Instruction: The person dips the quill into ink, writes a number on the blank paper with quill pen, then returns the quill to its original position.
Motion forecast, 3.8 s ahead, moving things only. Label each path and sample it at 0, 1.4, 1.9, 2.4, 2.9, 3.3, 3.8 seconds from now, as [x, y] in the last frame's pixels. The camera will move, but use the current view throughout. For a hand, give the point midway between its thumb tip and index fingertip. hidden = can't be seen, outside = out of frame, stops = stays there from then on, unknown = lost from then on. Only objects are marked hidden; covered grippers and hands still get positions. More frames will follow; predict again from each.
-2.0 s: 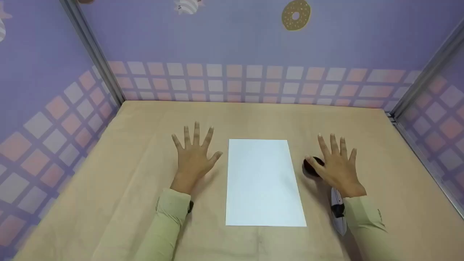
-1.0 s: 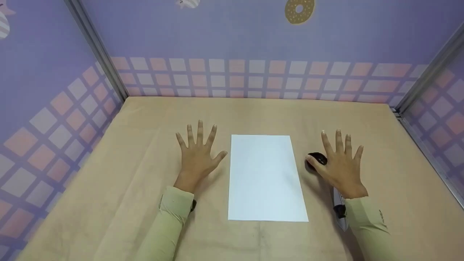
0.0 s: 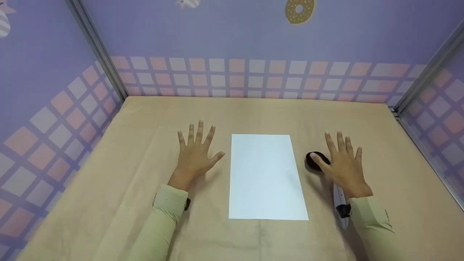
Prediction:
right hand: [317, 141] [329, 149] [327, 156] [333, 164] [335, 167] [333, 169] [332, 170]

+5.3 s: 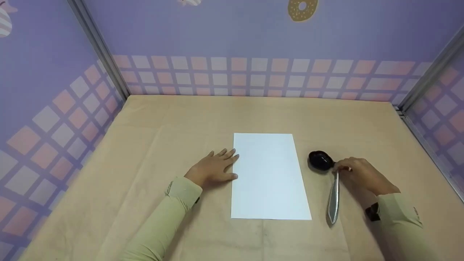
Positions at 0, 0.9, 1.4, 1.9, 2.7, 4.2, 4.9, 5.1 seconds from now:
white feather quill pen: [334, 194] [350, 175] [364, 161] [371, 157] [377, 157] [366, 152] [361, 155] [361, 158]
right hand: [334, 169] [338, 166] [336, 163] [339, 160] [337, 157] [326, 154] stops

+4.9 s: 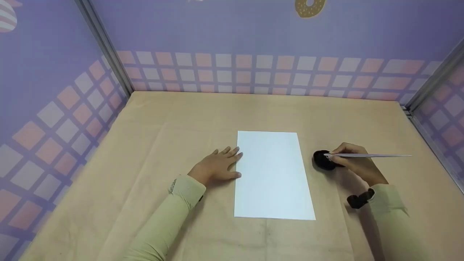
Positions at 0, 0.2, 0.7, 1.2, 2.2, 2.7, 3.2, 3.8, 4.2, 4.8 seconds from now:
white feather quill pen: [367, 155] [367, 158] [361, 157] [354, 153] [356, 152] [362, 151] [363, 150] [355, 146] [347, 145] [331, 141]
right hand: [328, 154] [328, 154] [324, 156] [322, 157] [324, 158] [327, 154] [325, 150] [317, 143] [310, 139] [296, 134]

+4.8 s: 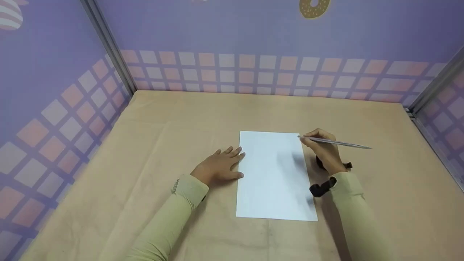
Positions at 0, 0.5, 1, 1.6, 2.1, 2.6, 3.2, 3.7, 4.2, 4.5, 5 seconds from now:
white feather quill pen: [334, 142] [324, 142] [317, 143] [311, 145] [310, 143] [310, 142] [309, 142] [309, 142] [307, 141] stops
right hand: [299, 135] [293, 133] [289, 136] [285, 138] [285, 137] [287, 138] [286, 139] [285, 138] [284, 138] stops

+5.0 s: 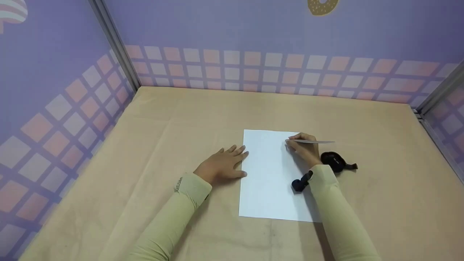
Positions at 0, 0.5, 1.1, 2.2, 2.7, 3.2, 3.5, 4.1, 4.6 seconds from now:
white feather quill pen: [310, 141] [309, 142] [310, 142] [306, 142] [303, 142] [303, 143] [301, 143] [299, 143] [297, 144]
right hand: [286, 137] [285, 138] [286, 137] [280, 139] [278, 139] [277, 140] [276, 140] [273, 141] [271, 143]

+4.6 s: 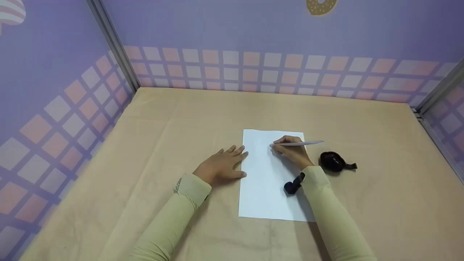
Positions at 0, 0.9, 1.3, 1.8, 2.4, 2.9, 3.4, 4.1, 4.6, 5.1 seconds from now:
white feather quill pen: [297, 144] [294, 145] [293, 145] [291, 146] [289, 147] [289, 147] [287, 148] [284, 150] [282, 151] [280, 153]
right hand: [271, 143] [267, 145] [266, 145] [264, 147] [262, 148] [262, 149] [260, 151] [256, 154] [256, 157] [255, 162]

